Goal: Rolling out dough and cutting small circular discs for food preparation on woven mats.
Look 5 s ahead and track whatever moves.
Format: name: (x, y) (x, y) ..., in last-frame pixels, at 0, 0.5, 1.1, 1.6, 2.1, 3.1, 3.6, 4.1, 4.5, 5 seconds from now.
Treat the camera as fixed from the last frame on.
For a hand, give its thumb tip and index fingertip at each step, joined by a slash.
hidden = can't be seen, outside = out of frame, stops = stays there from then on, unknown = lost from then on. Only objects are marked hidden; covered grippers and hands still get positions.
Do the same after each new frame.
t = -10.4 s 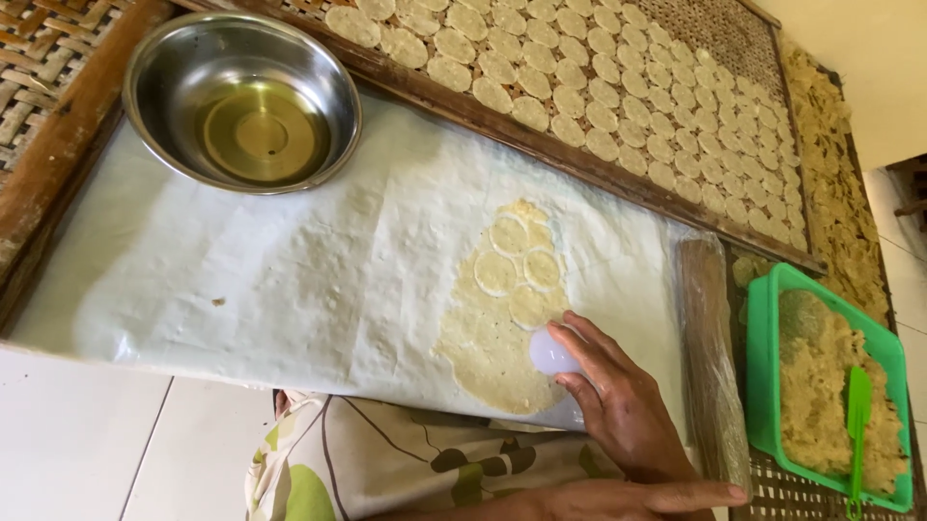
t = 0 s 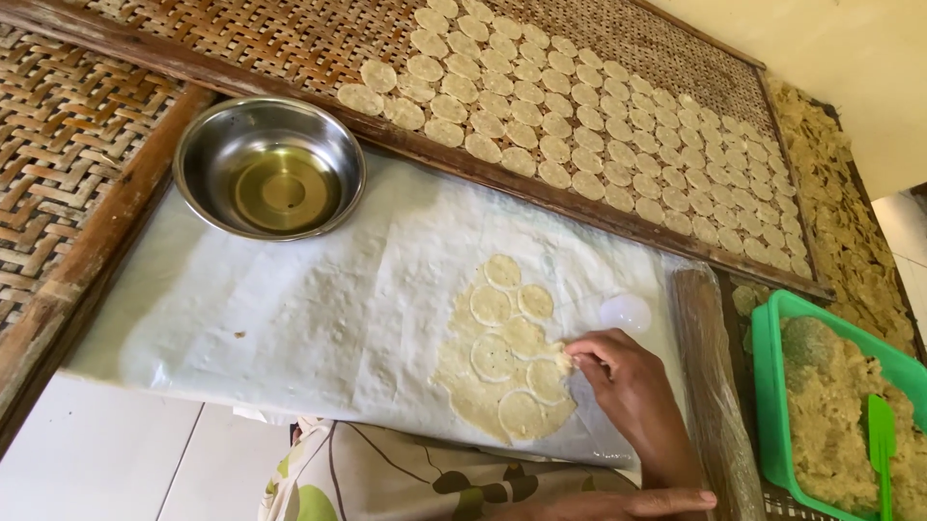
small lump of dough scraps: (563, 357) (574, 364) (605, 384) (637, 409) stops
thin strip of dough trimming: hidden hidden hidden hidden hidden hidden hidden (474, 413) (460, 412) (473, 357)
right hand: (579, 361)/(568, 351) (583, 360)/(576, 328) (625, 395)/(623, 378) (667, 416)/(653, 382) (653, 411)/(636, 383) (656, 417)/(639, 390) (655, 419)/(642, 391) (662, 422)/(647, 392) (668, 416)/(654, 391) (687, 419)/(682, 392)

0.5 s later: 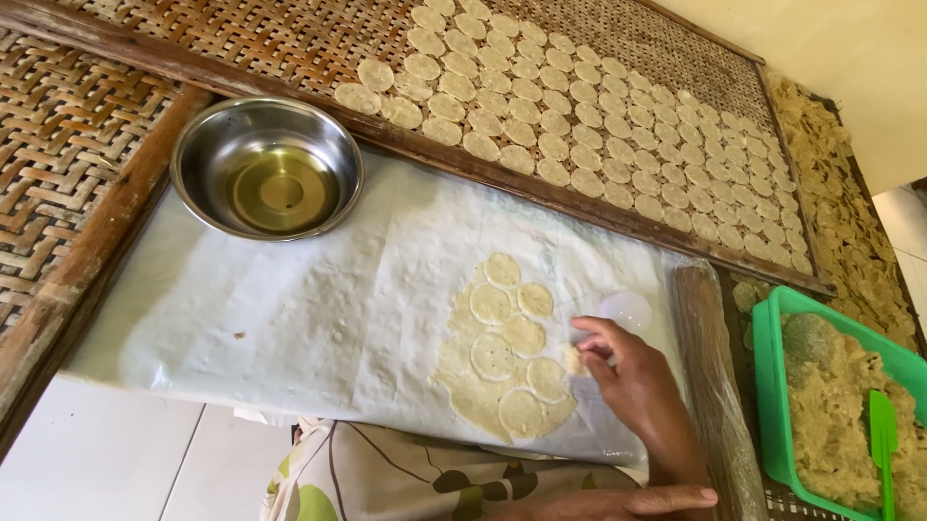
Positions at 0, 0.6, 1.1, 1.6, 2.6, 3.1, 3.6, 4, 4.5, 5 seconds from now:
small lump of dough scraps: (574, 359) (605, 379) (636, 404) (636, 404) (636, 404) (636, 404) (636, 404) (636, 404) (636, 404) hidden
thin strip of dough trimming: hidden hidden hidden hidden hidden hidden (474, 408) (460, 408) (472, 352) (668, 435)
right hand: (583, 355)/(576, 323) (624, 390)/(623, 374) (666, 411)/(652, 377) (653, 405)/(635, 378) (656, 412)/(639, 385) (654, 414)/(641, 386) (662, 416)/(647, 387) (667, 410)/(654, 386) (687, 414)/(682, 387) (681, 436)/(690, 395)

